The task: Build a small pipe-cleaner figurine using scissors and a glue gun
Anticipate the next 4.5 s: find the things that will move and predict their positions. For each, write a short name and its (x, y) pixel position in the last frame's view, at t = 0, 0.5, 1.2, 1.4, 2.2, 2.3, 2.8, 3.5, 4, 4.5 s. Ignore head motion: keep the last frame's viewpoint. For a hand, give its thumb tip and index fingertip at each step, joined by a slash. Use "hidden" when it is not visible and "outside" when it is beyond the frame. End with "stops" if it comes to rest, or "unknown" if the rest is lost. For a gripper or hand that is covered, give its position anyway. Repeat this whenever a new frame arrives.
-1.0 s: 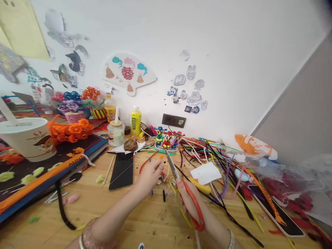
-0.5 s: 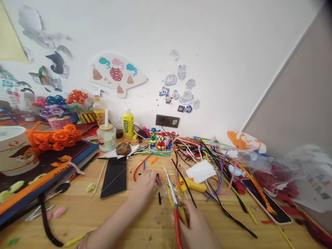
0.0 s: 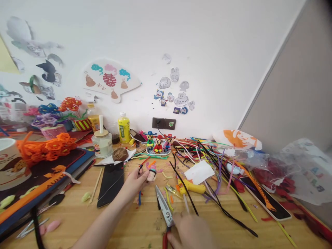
small pipe-cleaner figurine: (151, 174) (157, 176) (158, 178) (158, 178) (158, 183) stops
yellow glue gun: (192, 187) (186, 181) (201, 149) (212, 149) (186, 189) (186, 189) stops
long black pipe cleaner: (185, 188) (185, 188) (180, 202) (149, 219) stops
left hand: (151, 169)/(146, 173) (160, 176)/(153, 175) (162, 178)/(155, 173) (163, 178)/(154, 174) (164, 186)/(154, 180) (163, 186)/(153, 180) (163, 187)/(153, 181) (162, 187)/(152, 181) (163, 186)/(151, 184) (162, 186)/(151, 183)
right hand: (175, 231)/(176, 223) (193, 184)/(188, 177) (203, 157)/(205, 150) (208, 154)/(209, 152) (185, 196)/(182, 197) (185, 198)/(182, 198) (184, 198)/(180, 197) (183, 199)/(182, 198) stops

